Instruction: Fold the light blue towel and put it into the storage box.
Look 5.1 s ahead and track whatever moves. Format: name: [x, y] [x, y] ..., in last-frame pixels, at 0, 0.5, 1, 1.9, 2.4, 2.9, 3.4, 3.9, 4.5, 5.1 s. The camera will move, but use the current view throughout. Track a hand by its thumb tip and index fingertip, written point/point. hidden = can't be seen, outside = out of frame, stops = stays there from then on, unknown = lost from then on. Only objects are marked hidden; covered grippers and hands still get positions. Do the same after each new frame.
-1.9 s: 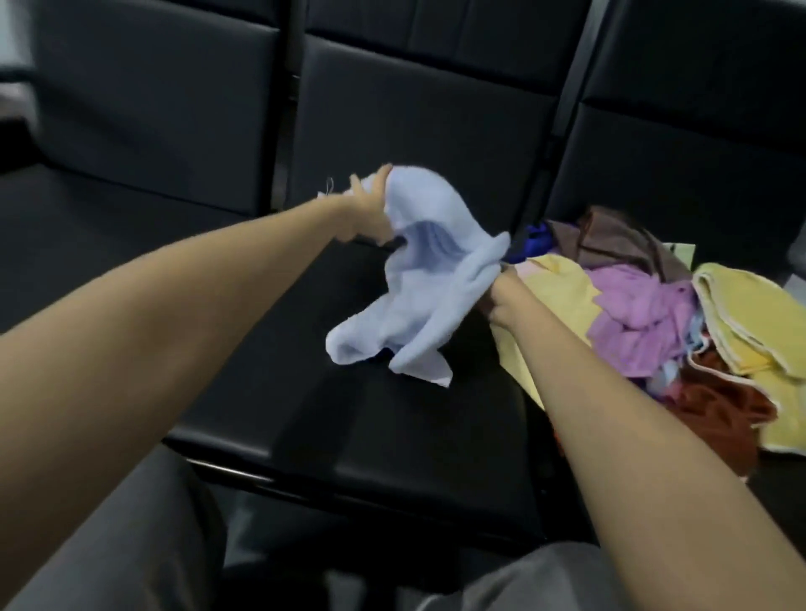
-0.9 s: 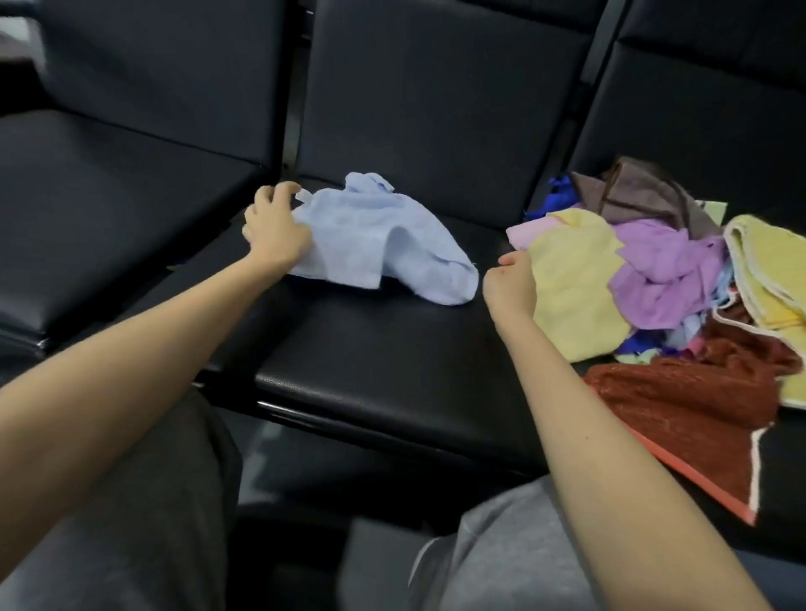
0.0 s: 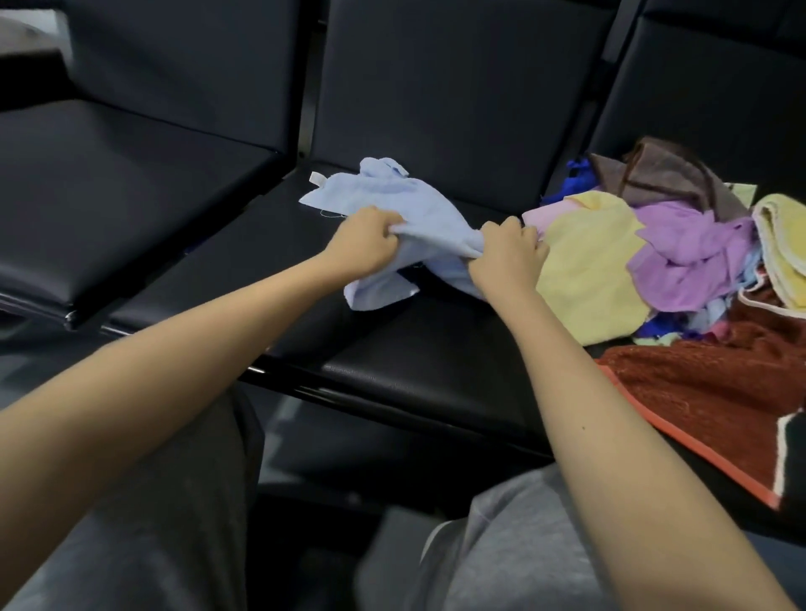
light blue towel: [409, 227] [413, 233] [406, 244] [438, 238] [436, 253] [431, 228] [454, 60] [398, 317] [420, 315] [402, 338]
left hand: [398, 238]/[399, 251] [362, 233]/[347, 242] [368, 259]/[357, 265] [409, 266]/[380, 254] [368, 261]/[358, 254] [372, 185]/[371, 175] outside [304, 295]/[308, 300] [339, 218]/[346, 227] [348, 210]/[346, 202]
right hand: [484, 251]/[486, 236] [496, 225]/[483, 225] [488, 273]/[484, 268] [489, 225]/[486, 222] [506, 259]/[526, 257] [519, 212]/[524, 209] [565, 43]/[556, 32] [470, 330]/[475, 343] [537, 227]/[534, 232] [502, 247]/[495, 239]

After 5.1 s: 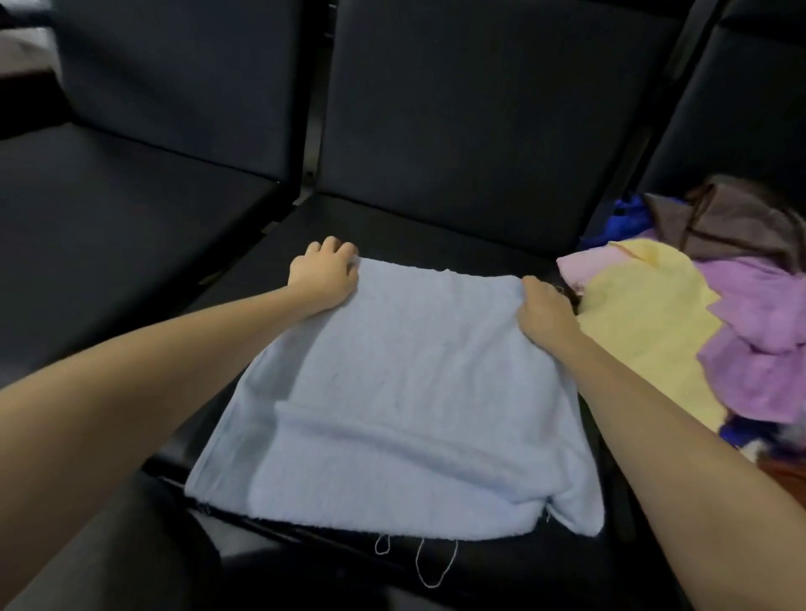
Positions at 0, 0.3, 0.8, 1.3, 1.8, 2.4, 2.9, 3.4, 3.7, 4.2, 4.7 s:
light blue towel: [413, 401] [411, 397] [422, 368] [476, 244] [478, 218] [427, 356] [426, 343] [429, 378] [420, 370] [408, 394] [421, 332]
left hand: [352, 261]/[350, 248] [345, 260]/[343, 251] [327, 217]/[328, 215] [339, 50]/[352, 54] [277, 169]/[262, 166] [277, 235]/[309, 188] [435, 346]/[447, 322] [426, 325]/[418, 307] [333, 362]/[356, 340] [337, 430]/[376, 436] [369, 306]/[347, 289]
right hand: [532, 305]/[524, 293] [530, 301]/[513, 274] [603, 248]/[602, 258] [706, 112]/[686, 87] [687, 236]/[685, 226] [570, 317]/[574, 292] [552, 329]/[539, 305] [503, 364]/[497, 335] [491, 416]/[495, 358] [496, 448]/[510, 460] [490, 323]/[523, 296]

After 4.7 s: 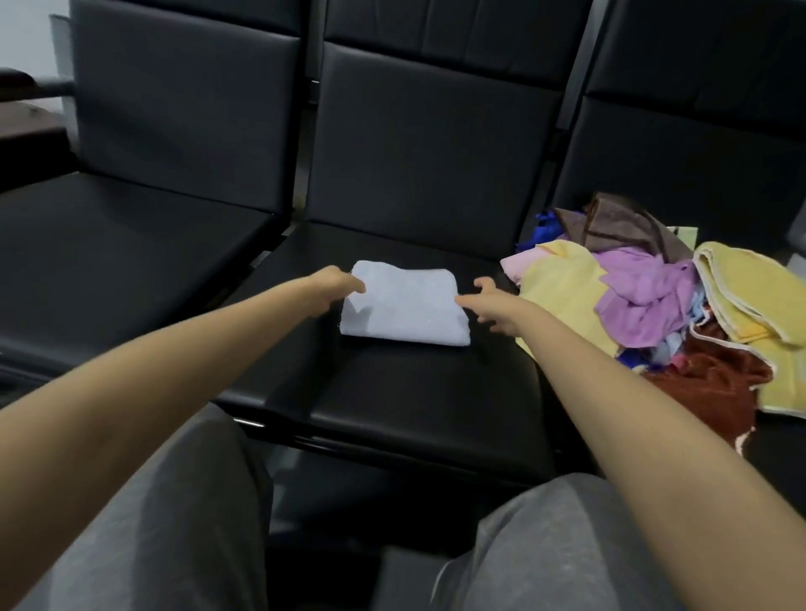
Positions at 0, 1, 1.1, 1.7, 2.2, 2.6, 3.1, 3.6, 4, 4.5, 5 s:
light blue towel: [405, 305] [512, 337] [551, 351] outside outside outside outside outside outside stops
reddish-brown towel: [712, 391] [712, 391] [712, 391] [712, 391] [712, 391] [712, 391] [712, 391] [712, 391] [712, 391] [698, 410] [694, 447]
left hand: [366, 290]/[346, 284] [482, 303]/[488, 304] [526, 297]/[531, 313] outside outside/[641, 608] outside outside outside outside [759, 501]/[754, 520] [739, 424]/[734, 428]
right hand: [454, 297]/[476, 280] [549, 301]/[540, 311] [605, 295]/[587, 314] outside outside outside outside outside outside [743, 484]/[756, 522] [742, 445]/[770, 403]

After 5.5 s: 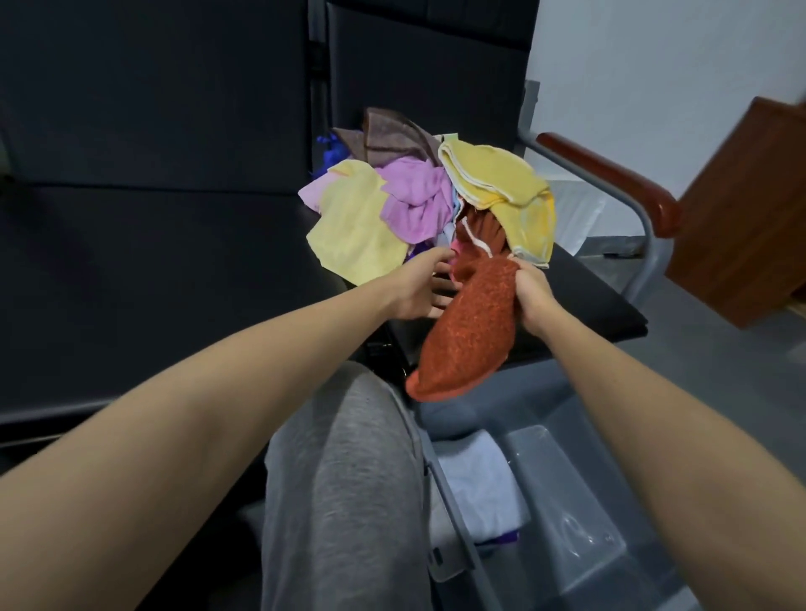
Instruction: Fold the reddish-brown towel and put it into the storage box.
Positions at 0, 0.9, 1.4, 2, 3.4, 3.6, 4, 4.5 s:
reddish-brown towel: [472, 321] [465, 330] [443, 301] [432, 257] [188, 251] [176, 257] [178, 265] [171, 261]
left hand: [458, 259]/[461, 275] [452, 251]/[466, 245] [422, 220]/[431, 226] [405, 170]/[430, 178] [221, 300]/[232, 258] [215, 299]/[220, 281] [156, 240]/[146, 239] [69, 230]/[63, 206]
right hand: [489, 271]/[484, 266] [471, 280]/[475, 258] [472, 269]/[466, 269] [427, 250]/[424, 258] [232, 273]/[242, 256] [198, 280]/[228, 245] [197, 252]/[184, 234] [161, 254]/[191, 268]

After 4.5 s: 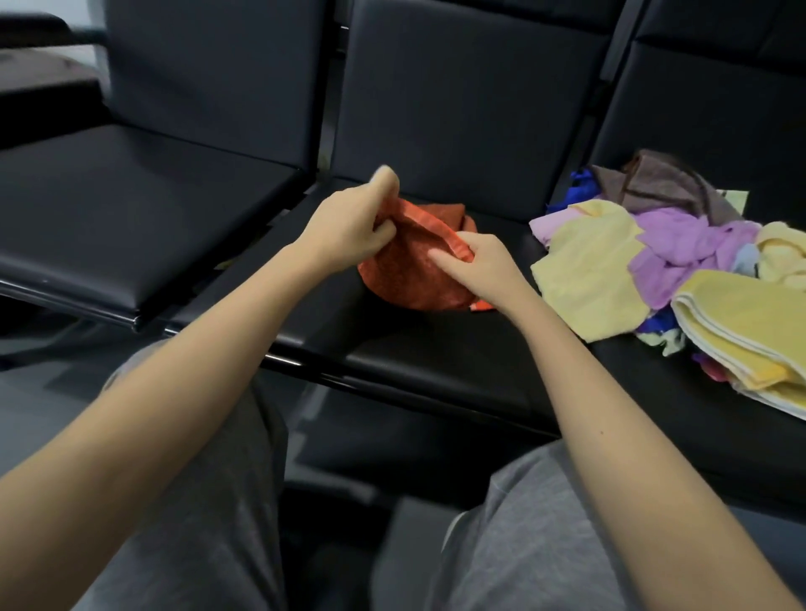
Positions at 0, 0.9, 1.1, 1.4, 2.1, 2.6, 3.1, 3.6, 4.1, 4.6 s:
reddish-brown towel: [419, 258] [437, 257] [447, 258] [442, 248] [462, 266] [448, 295] [493, 66] [491, 217] [450, 330] [430, 328]
left hand: [383, 218]/[386, 199] [364, 244]/[390, 236] [398, 290]/[396, 265] [393, 216]/[406, 217] [394, 286]/[397, 272] [384, 291]/[393, 285] outside [407, 214]/[418, 222] [404, 252]/[395, 266] [360, 216]/[363, 224]
right hand: [432, 253]/[450, 271] [503, 267]/[491, 270] [510, 250]/[492, 249] [484, 275]/[502, 268] [527, 289]/[533, 280] [507, 307]/[521, 297] outside [579, 240]/[570, 245] [527, 291]/[514, 291] [482, 239]/[484, 241]

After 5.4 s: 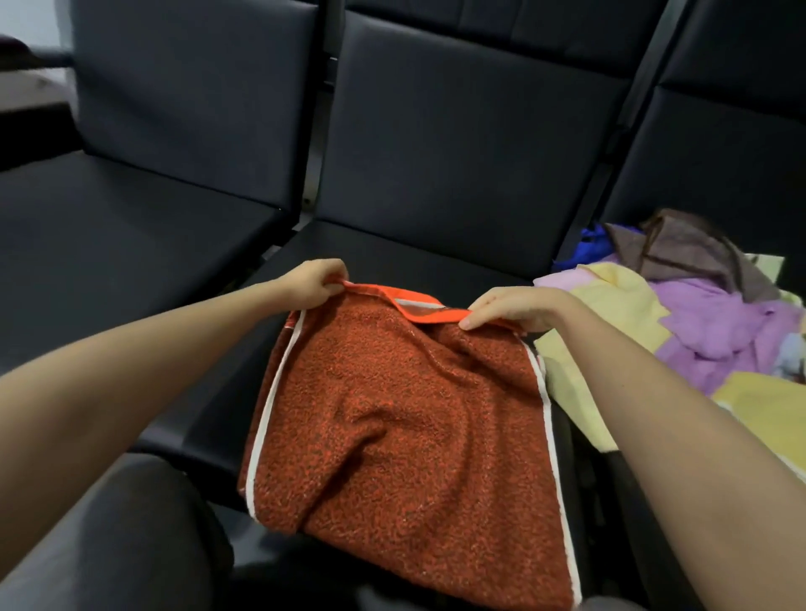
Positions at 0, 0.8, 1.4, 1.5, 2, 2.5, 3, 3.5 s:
reddish-brown towel: [409, 435] [413, 419] [427, 404] [433, 402] [482, 121] [406, 401] [406, 390] [404, 361]
left hand: [336, 288]/[340, 283] [335, 255]/[325, 248] [347, 234]/[340, 247] [354, 225]/[348, 232] [348, 33]/[340, 38] [250, 390]/[257, 392] [376, 306]/[365, 280] [319, 251]/[320, 251]
right hand: [461, 330]/[463, 337] [525, 330]/[525, 338] [566, 293]/[557, 288] [564, 280]/[553, 286] [637, 144]/[611, 129] [564, 457]/[549, 465] [483, 336]/[488, 343] [461, 350]/[473, 323]

